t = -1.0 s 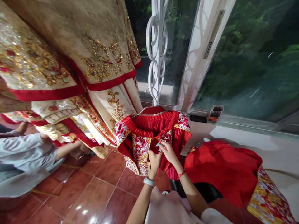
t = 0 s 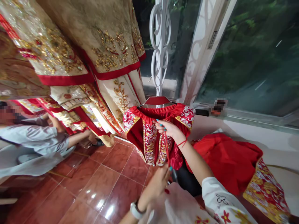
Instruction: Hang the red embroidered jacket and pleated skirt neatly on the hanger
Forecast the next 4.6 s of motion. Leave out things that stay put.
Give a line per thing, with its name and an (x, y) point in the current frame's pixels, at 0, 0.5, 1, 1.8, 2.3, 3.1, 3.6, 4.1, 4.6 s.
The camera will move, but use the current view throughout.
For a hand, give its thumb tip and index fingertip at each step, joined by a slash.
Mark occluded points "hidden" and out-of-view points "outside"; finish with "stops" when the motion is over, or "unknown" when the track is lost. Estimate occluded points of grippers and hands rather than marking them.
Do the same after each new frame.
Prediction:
left hand: (171, 169)/(174, 168) (142, 97)/(140, 97) (142, 99)/(142, 101) (170, 140)/(167, 136) (169, 143)/(170, 148) (130, 122)/(127, 120) (130, 122)/(128, 126) (126, 112)/(126, 112) (156, 132)/(157, 132)
right hand: (154, 119)/(156, 122) (154, 124)/(158, 127) (159, 119)/(164, 122) (157, 121)/(163, 125) (157, 113)/(155, 115) (156, 120)/(158, 123) (159, 119)/(159, 123) (156, 120)/(157, 124) (157, 120)/(155, 124)

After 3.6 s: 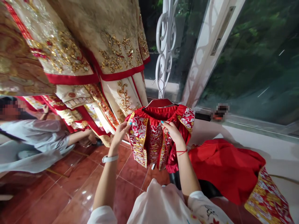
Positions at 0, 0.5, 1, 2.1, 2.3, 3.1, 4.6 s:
left hand: (131, 123)/(130, 127) (128, 114)/(128, 114) (157, 135)/(158, 135) (168, 121)/(164, 125) (170, 120)/(163, 124) (167, 119)/(164, 124) (167, 121)/(163, 127)
right hand: (160, 122)/(160, 126) (158, 122)/(158, 127) (158, 122)/(156, 126) (166, 124)/(164, 128) (165, 124)/(164, 127) (175, 125)/(172, 124) (162, 127)/(163, 127)

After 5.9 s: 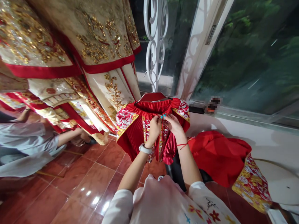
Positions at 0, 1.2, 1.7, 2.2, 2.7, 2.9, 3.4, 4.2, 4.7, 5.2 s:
left hand: (161, 118)/(164, 119) (160, 117)/(162, 118) (161, 116)/(161, 120) (157, 121)/(161, 118) (156, 123)/(158, 120) (157, 123)/(158, 122) (158, 123)/(158, 121) (157, 122)/(159, 119) (154, 119)/(157, 118) (150, 121)/(151, 122)
right hand: (164, 117)/(166, 116) (174, 127)/(175, 122) (218, 132)/(220, 129) (176, 143)/(176, 142) (159, 120)/(158, 119) (159, 120)/(157, 118) (159, 121)/(161, 121) (165, 122)/(166, 118) (200, 128)/(199, 130) (220, 109)/(224, 110)

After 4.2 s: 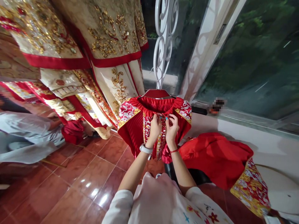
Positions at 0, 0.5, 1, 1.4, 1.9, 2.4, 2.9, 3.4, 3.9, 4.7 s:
left hand: (159, 119)/(162, 117) (157, 116)/(160, 115) (153, 117)/(154, 119) (148, 112)/(150, 107) (152, 110)/(153, 109) (151, 111)/(152, 110) (152, 112)/(154, 108) (148, 115)/(151, 116) (156, 108)/(161, 103) (153, 109)/(154, 109)
right hand: (168, 119)/(168, 116) (202, 127)/(201, 129) (224, 110)/(228, 111) (225, 106)/(231, 107) (178, 113)/(178, 110) (166, 108)/(167, 108) (170, 109)/(173, 113) (176, 120)/(174, 119) (159, 106)/(158, 109) (162, 110)/(158, 110)

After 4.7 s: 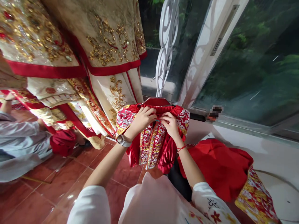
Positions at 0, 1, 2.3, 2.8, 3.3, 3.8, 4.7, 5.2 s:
left hand: (154, 119)/(155, 119) (148, 122)/(148, 123) (150, 121)/(155, 114) (148, 121)/(152, 117) (140, 124)/(145, 123) (156, 128)/(158, 124) (123, 116)/(123, 113) (128, 118)/(125, 111)
right hand: (163, 119)/(159, 120) (176, 120)/(176, 122) (166, 124)/(167, 119) (171, 121)/(169, 121) (177, 114)/(177, 121) (177, 115)/(173, 118) (187, 109)/(185, 108) (184, 113)/(183, 108)

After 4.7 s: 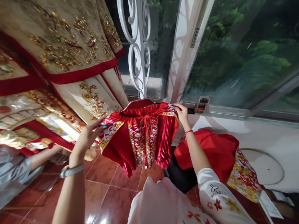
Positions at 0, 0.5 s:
left hand: (105, 125)/(106, 121) (112, 127)/(108, 118)

